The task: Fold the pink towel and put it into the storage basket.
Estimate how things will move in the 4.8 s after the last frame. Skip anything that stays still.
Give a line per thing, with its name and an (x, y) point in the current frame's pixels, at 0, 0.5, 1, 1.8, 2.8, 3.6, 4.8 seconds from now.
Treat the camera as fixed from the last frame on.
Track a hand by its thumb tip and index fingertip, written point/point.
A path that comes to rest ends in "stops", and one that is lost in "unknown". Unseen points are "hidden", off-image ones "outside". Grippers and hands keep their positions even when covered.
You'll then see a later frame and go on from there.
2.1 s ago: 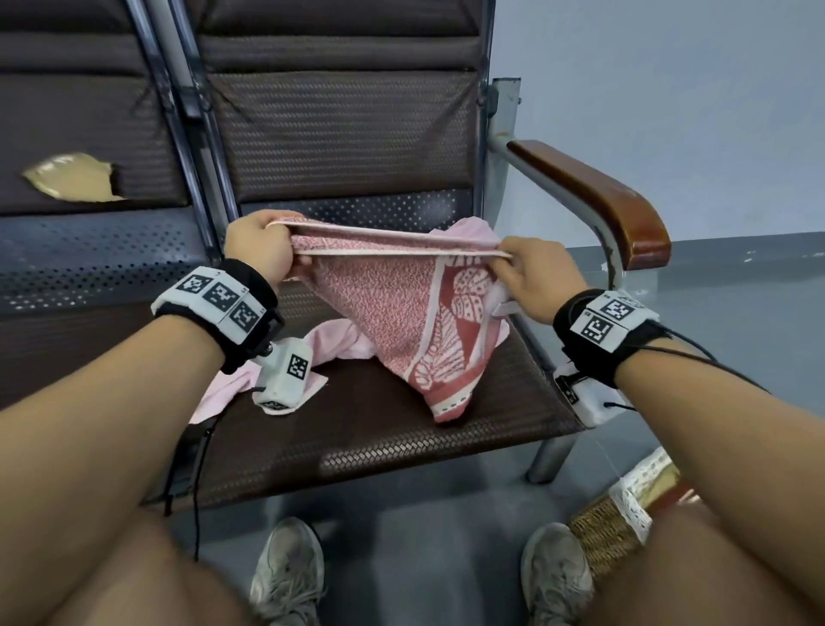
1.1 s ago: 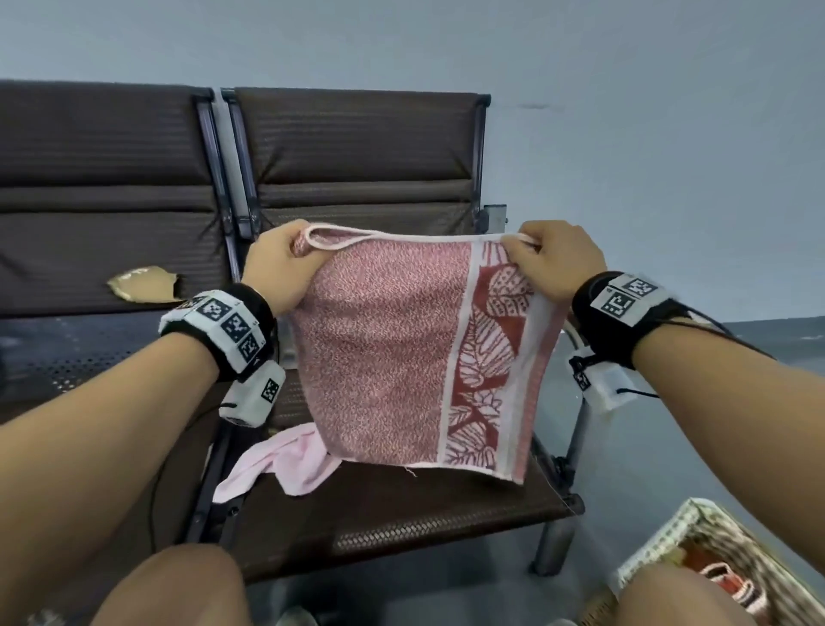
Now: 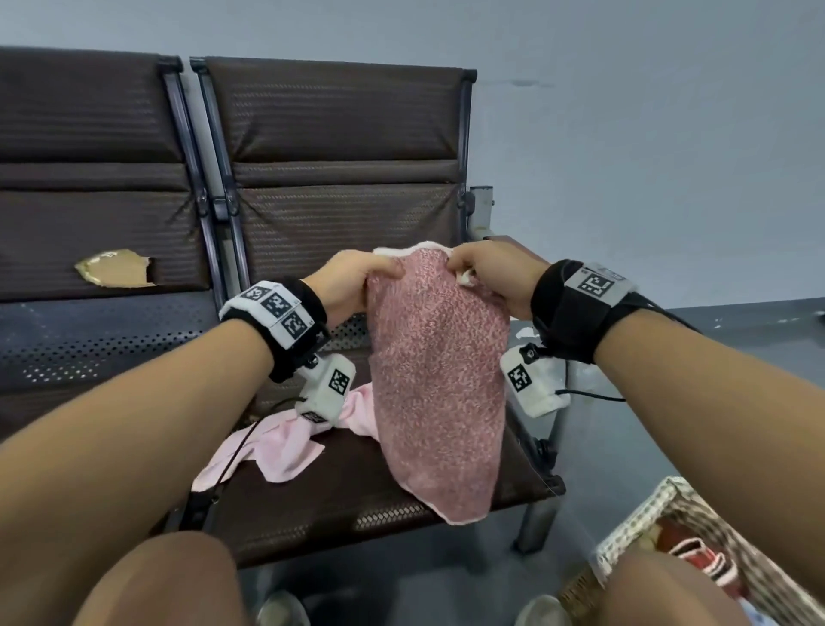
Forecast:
dark pink leaf-patterned towel: (438, 377) (431, 281) (422, 443) (400, 409) (425, 431) (420, 442) (699, 493)
left hand: (404, 275)/(417, 274) (395, 228)/(398, 213) (394, 428)/(397, 437) (373, 378)/(363, 370) (389, 440)/(390, 437) (396, 463)/(417, 420) (715, 478)/(669, 478)
right hand: (445, 264)/(440, 281) (482, 235)/(478, 234) (462, 456)/(464, 457) (423, 421)/(420, 391) (455, 460)/(457, 415) (432, 467)/(422, 411) (706, 486)/(685, 473)

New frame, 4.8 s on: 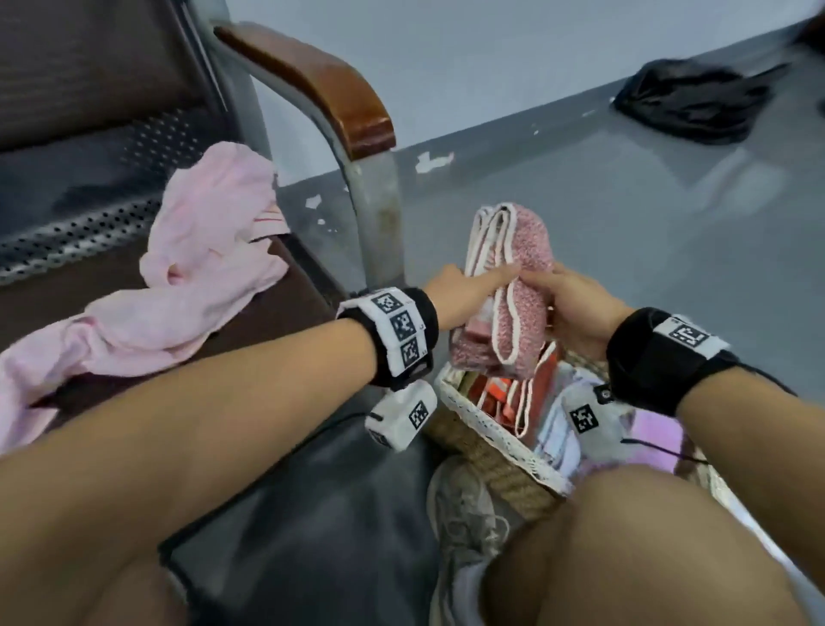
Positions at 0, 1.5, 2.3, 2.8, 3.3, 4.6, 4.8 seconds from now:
dark pink leaf-patterned towel: (508, 287) (470, 399) stops
plain light pink towel: (122, 329) (122, 329) (103, 336) (134, 322) (169, 321) (156, 303) (147, 331)
left hand: (523, 265)/(489, 282) (257, 289)/(246, 299) (84, 373)/(53, 309) (152, 280)/(115, 261) (132, 279)/(121, 266) (143, 273)/(97, 202) (131, 260)/(137, 266)
right hand: (519, 277)/(500, 271) (242, 282)/(248, 285) (123, 285)/(144, 306) (175, 296)/(175, 298) (193, 282)/(196, 273) (186, 228)/(221, 244) (129, 265)/(142, 259)

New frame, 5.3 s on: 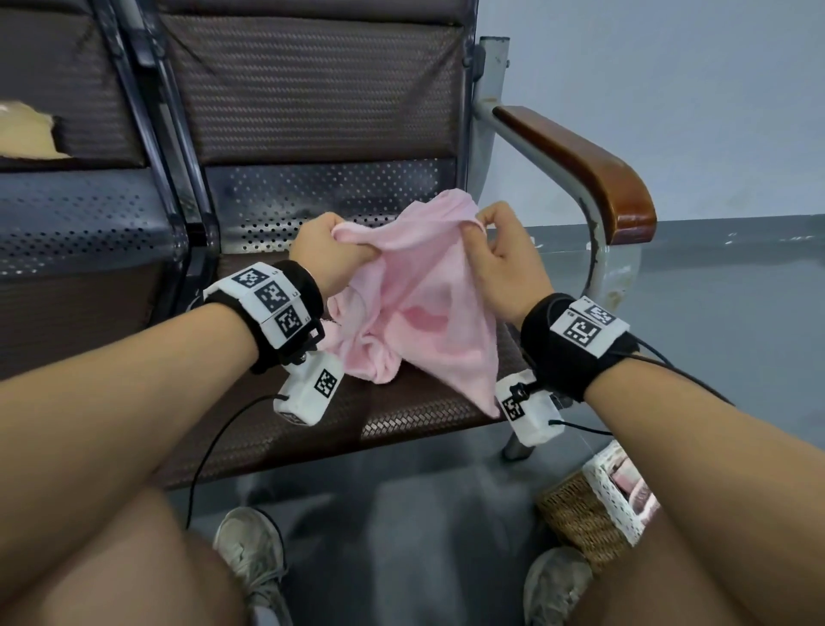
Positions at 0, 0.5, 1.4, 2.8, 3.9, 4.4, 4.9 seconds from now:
plain light pink towel: (415, 299) (384, 311) (377, 300) (381, 230) (428, 226) (432, 214) (427, 270)
left hand: (378, 246)/(363, 245) (380, 225)/(386, 220) (311, 203)/(330, 178) (268, 82)/(265, 87) (402, 134)/(407, 103) (391, 69)/(384, 92) (367, 271)/(372, 273)
right hand: (468, 221)/(473, 236) (393, 313)/(397, 317) (428, 317)/(452, 321) (486, 138)/(531, 172) (471, 136)/(431, 138) (483, 110)/(498, 131) (475, 258)/(480, 271)

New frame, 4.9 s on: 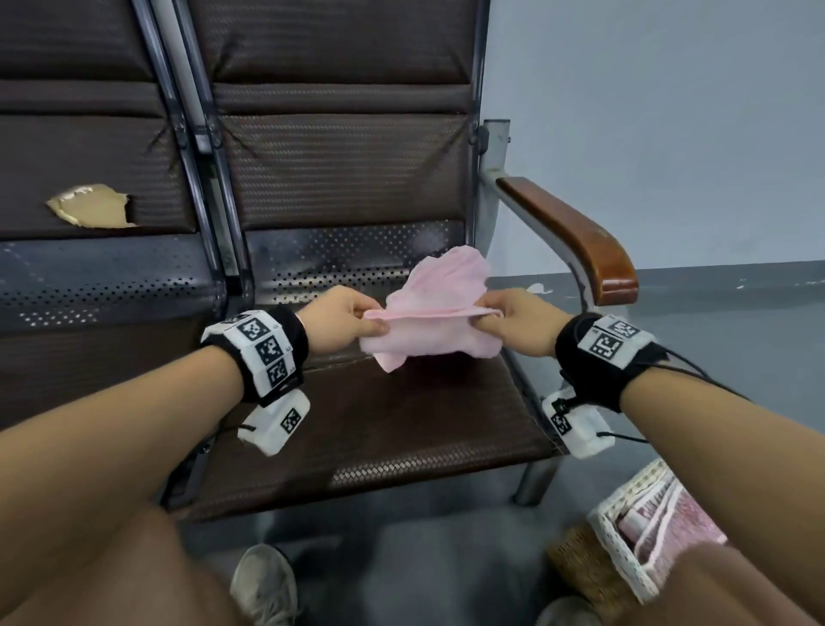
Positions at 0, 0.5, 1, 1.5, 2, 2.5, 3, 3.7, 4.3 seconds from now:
plain light pink towel: (432, 333) (423, 396) (417, 386) (416, 384) (426, 388) (418, 373) (551, 375) outside (747, 622)
left hand: (382, 328)/(386, 330) (373, 364)/(385, 360) (394, 386)/(391, 367) (377, 385)/(372, 395) (395, 391)/(385, 360) (394, 363)/(396, 349) (540, 328)/(517, 295) (768, 611)/(737, 590) (746, 534)/(723, 536)
right hand: (476, 318)/(481, 329) (464, 383)/(459, 380) (437, 354)/(433, 350) (455, 412)/(453, 394) (461, 371)/(477, 384) (443, 395)/(433, 366) (543, 383)/(539, 362) outside (769, 549)/(774, 561)

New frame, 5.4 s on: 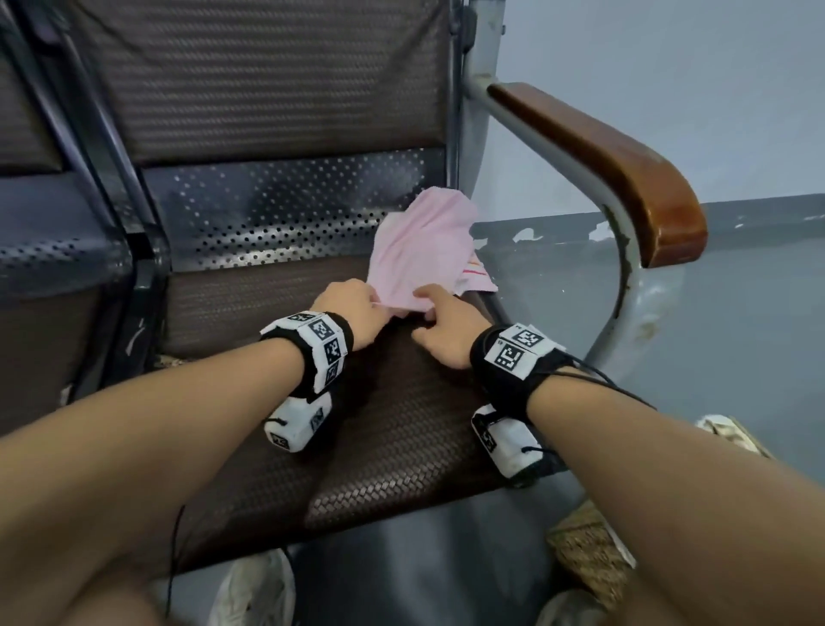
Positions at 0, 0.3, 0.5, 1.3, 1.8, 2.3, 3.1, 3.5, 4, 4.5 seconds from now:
light pink towel with stripes: (425, 252) (421, 281) (388, 297) (376, 329) (368, 358) (372, 345) (394, 326) (392, 339) (386, 331) (387, 320)
left hand: (383, 308)/(381, 317) (401, 270)/(369, 303) (353, 303)/(346, 282) (332, 261)/(352, 273) (323, 320)/(307, 217) (310, 242)/(340, 237) (294, 236)/(327, 201) (385, 231)/(389, 224) (387, 221)/(389, 220) (251, 237)/(263, 208)
right hand: (415, 333)/(416, 294) (439, 329)/(455, 327) (431, 318)/(447, 319) (400, 366)/(407, 308) (421, 282)/(422, 292) (435, 361)/(445, 366) (452, 304)/(460, 287) (398, 346)/(399, 352) (396, 344)/(423, 363) (435, 314)/(441, 350)

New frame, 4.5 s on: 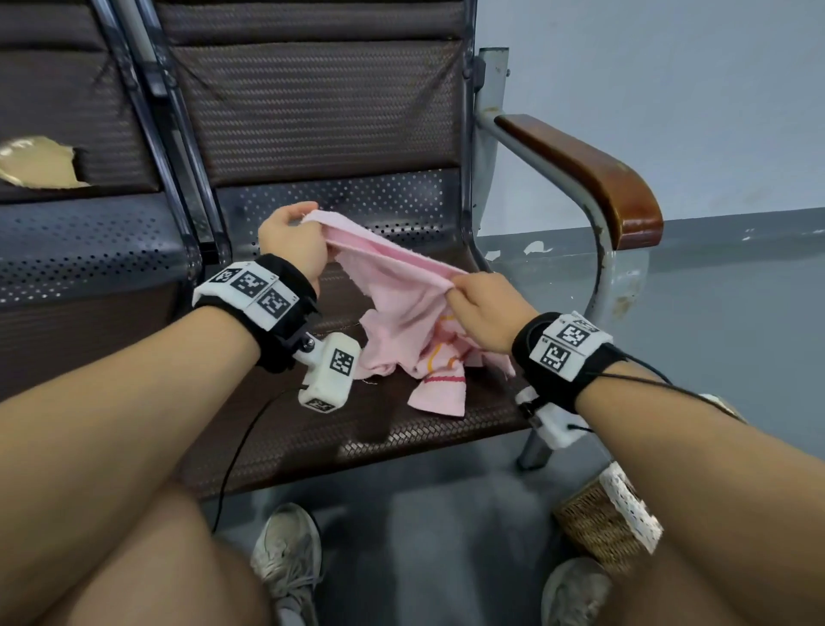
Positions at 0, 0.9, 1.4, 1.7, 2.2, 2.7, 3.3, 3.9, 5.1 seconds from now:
light pink towel with stripes: (410, 310) (416, 312) (402, 297) (402, 292) (420, 238) (431, 245) (449, 268) (435, 159) (412, 317)
left hand: (313, 230)/(321, 210) (294, 240)/(320, 213) (264, 230)/(276, 235) (279, 195)/(309, 212) (262, 86)/(264, 141) (421, 101)/(425, 148) (418, 181)/(449, 170) (395, 61)/(392, 52) (364, 294)/(373, 291)
right hand: (449, 288)/(454, 314) (467, 311)/(491, 329) (518, 271)/(507, 293) (525, 230)/(509, 234) (542, 100)/(559, 157) (476, 96)/(466, 125) (483, 153)/(443, 135) (501, 72)/(513, 84) (452, 296)/(445, 295)

